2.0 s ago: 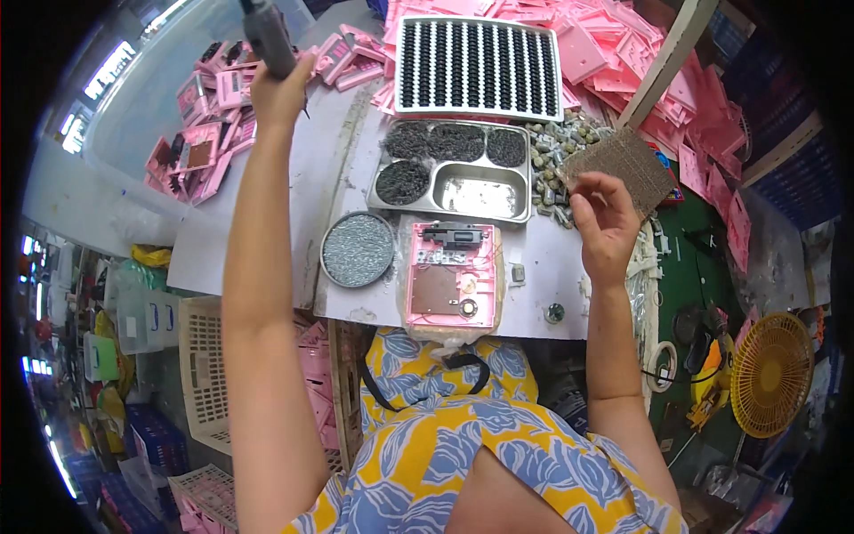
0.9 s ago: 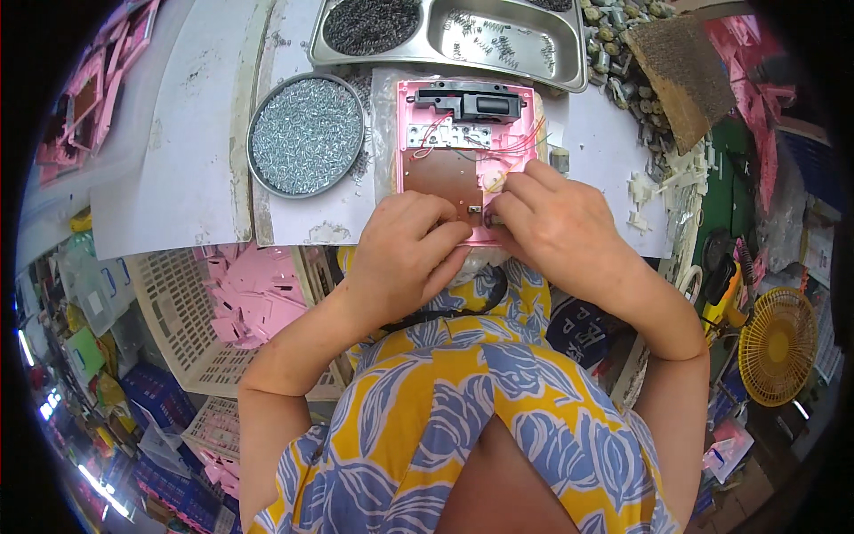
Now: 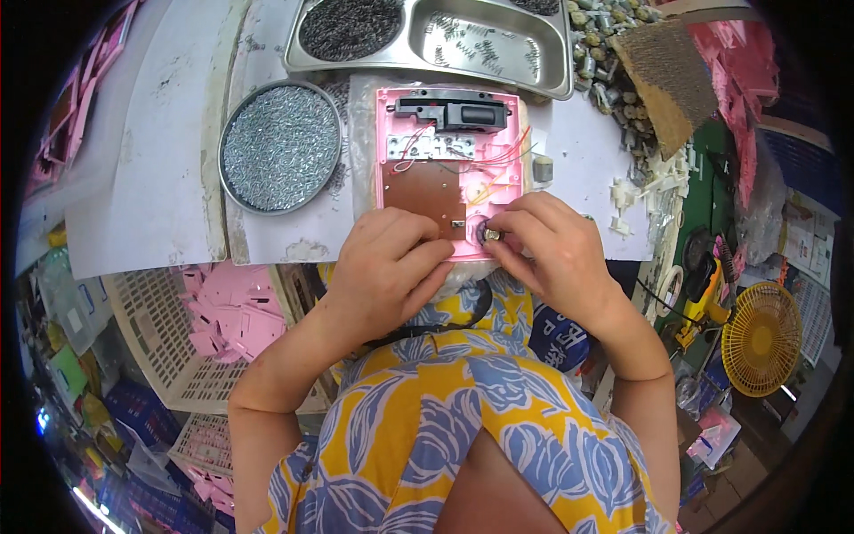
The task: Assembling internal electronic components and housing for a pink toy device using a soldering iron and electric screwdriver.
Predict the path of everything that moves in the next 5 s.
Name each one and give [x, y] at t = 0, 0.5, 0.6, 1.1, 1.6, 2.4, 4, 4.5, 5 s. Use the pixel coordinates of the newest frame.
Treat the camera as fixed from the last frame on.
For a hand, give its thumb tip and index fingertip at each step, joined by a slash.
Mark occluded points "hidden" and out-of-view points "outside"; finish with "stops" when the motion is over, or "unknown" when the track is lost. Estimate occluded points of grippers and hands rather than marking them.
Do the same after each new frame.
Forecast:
white plastic latch: hidden hidden hidden [618, 203] [643, 148] [534, 256] [477, 184] [494, 193] [494, 193]
small metal spring: hidden hidden hidden hidden [459, 37] [480, 237] hidden hidden hidden
small silver motor: hidden hidden hidden hidden hidden hidden hidden [570, 84] [583, 172]
left hand: [439, 267]/[446, 251] [438, 266]/[446, 250] [439, 268]/[446, 251] [428, 270]/[436, 253] [467, 41]/[463, 33] [458, 227]/[460, 212] [455, 238]/[467, 220] [457, 245]/[466, 229] [581, 170]/[566, 149]
right hand: [494, 240]/[501, 224] [483, 243]/[482, 223] [484, 244]/[484, 223] [615, 194]/[624, 181] [649, 162]/[649, 143] [535, 273]/[545, 244] [502, 211]/[495, 185] [565, 93]/[580, 87] [564, 182]/[583, 155]

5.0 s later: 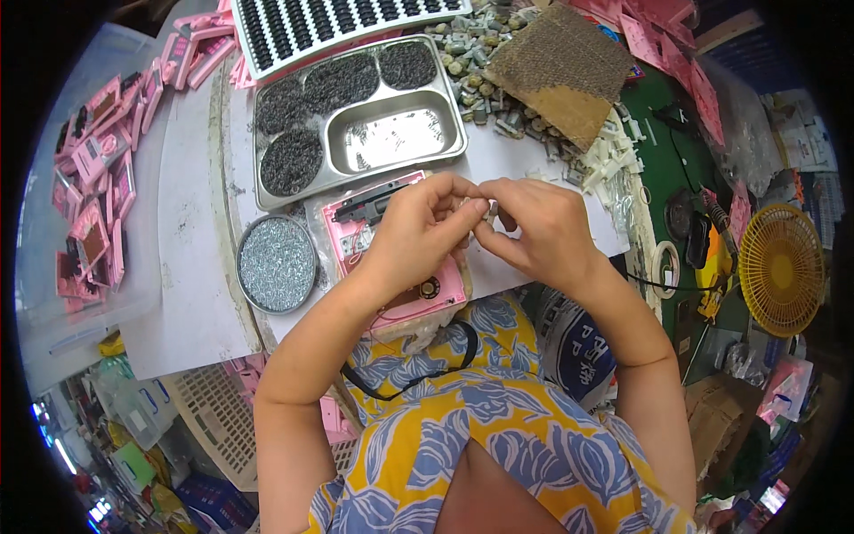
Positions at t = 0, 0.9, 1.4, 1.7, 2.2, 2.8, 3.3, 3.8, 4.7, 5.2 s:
small silver motor: [491, 210] [547, 208] [589, 212] [580, 226] [535, 250] [460, 292] [459, 308] [445, 316] [491, 249] [437, 229]
left hand: [484, 210]/[477, 196] [544, 213]/[550, 185] [485, 75]/[481, 63] [455, 44]/[439, 33] [414, 280]/[419, 268] [445, 314]/[430, 267] [438, 319]/[434, 301] [432, 322]/[425, 311] [412, 245]/[408, 237] [381, 258]/[375, 254]
right hand: [477, 226]/[482, 197] [560, 210]/[550, 198] [602, 230]/[579, 190] [576, 248]/[570, 213] [544, 255]/[533, 227] [463, 316]/[445, 271] [468, 324]/[459, 289] [460, 327]/[453, 311] [495, 261]/[490, 228] [451, 239]/[442, 219]

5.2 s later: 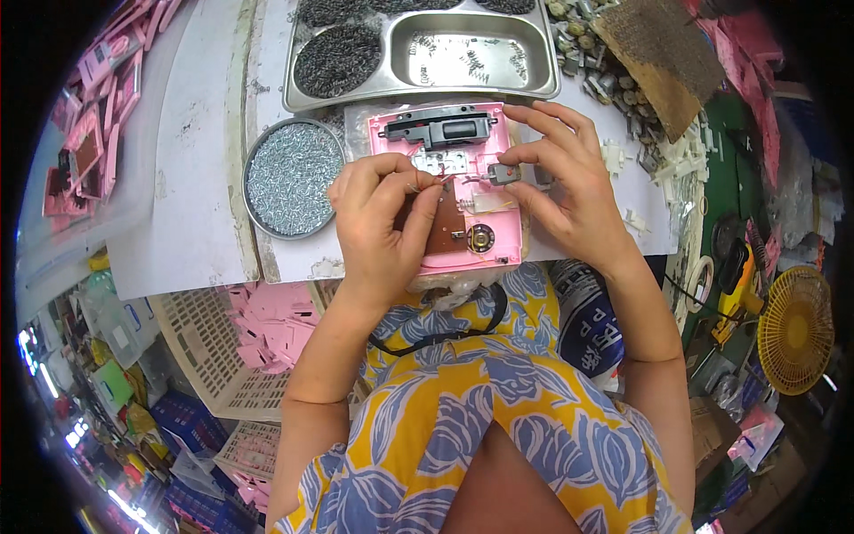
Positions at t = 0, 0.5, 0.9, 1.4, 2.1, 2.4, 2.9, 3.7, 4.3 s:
small silver motor: [504, 172] [492, 164] stops
thin red and white wires: [451, 178] [444, 180] [428, 164] [472, 165] [445, 171] [463, 172] [468, 181] [478, 173] [486, 169]
black soldering iron: hidden hidden hidden hidden hidden hidden hidden [750, 264] [740, 295]
left hand: [429, 191]/[423, 185] [437, 194]/[428, 187] [430, 174]/[421, 170] [454, 188]/[452, 159] [429, 177]/[425, 164] [437, 193]/[435, 183] [455, 199]/[453, 155] [474, 181]/[480, 174] [480, 178]/[477, 171]
right hand: [516, 188]/[513, 162] [511, 172]/[507, 152] [512, 167]/[511, 144] [489, 167]/[481, 157] [465, 176]/[467, 162] [467, 178]/[470, 162] [473, 185]/[471, 167] [737, 264]/[742, 260] [748, 319]/[747, 307]

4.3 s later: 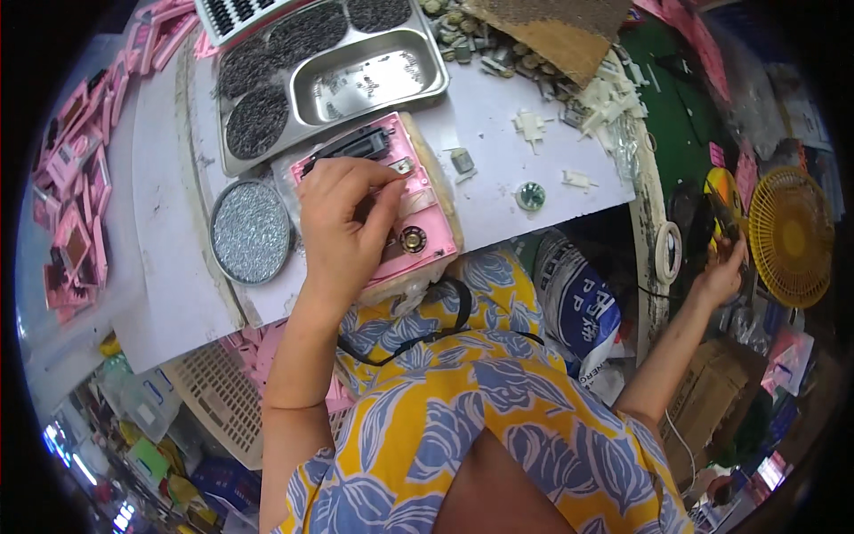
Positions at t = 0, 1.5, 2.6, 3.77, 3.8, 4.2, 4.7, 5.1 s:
black soldering iron: [725, 218] [587, 188] [513, 199] [512, 183] [512, 183] [507, 186] [528, 180] [507, 189]
right hand: [740, 240]/[736, 227] [601, 190]/[597, 165] [498, 208]/[506, 184] [498, 194]/[504, 167] [497, 194]/[503, 166] [491, 197]/[496, 170] [512, 191]/[521, 160] [492, 200]/[496, 173]

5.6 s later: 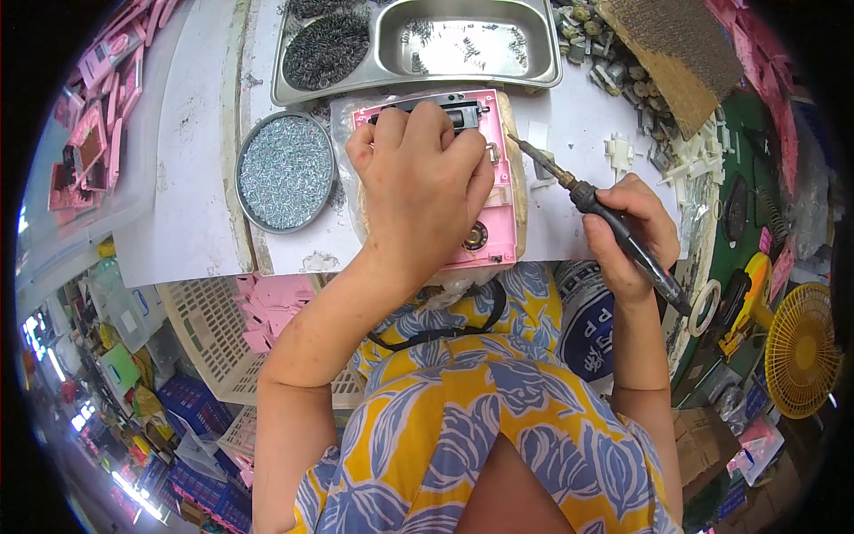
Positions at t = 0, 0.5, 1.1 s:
thin red and white wires: [490, 146] [404, 149] [444, 150]
black soldering iron: [602, 215] [630, 202] [496, 107]
left hand: [479, 157]/[469, 166] [389, 200]/[379, 184] [444, 161]/[438, 154]
right hand: [581, 218]/[600, 194] [613, 205]/[633, 178] [459, 141]/[452, 69]

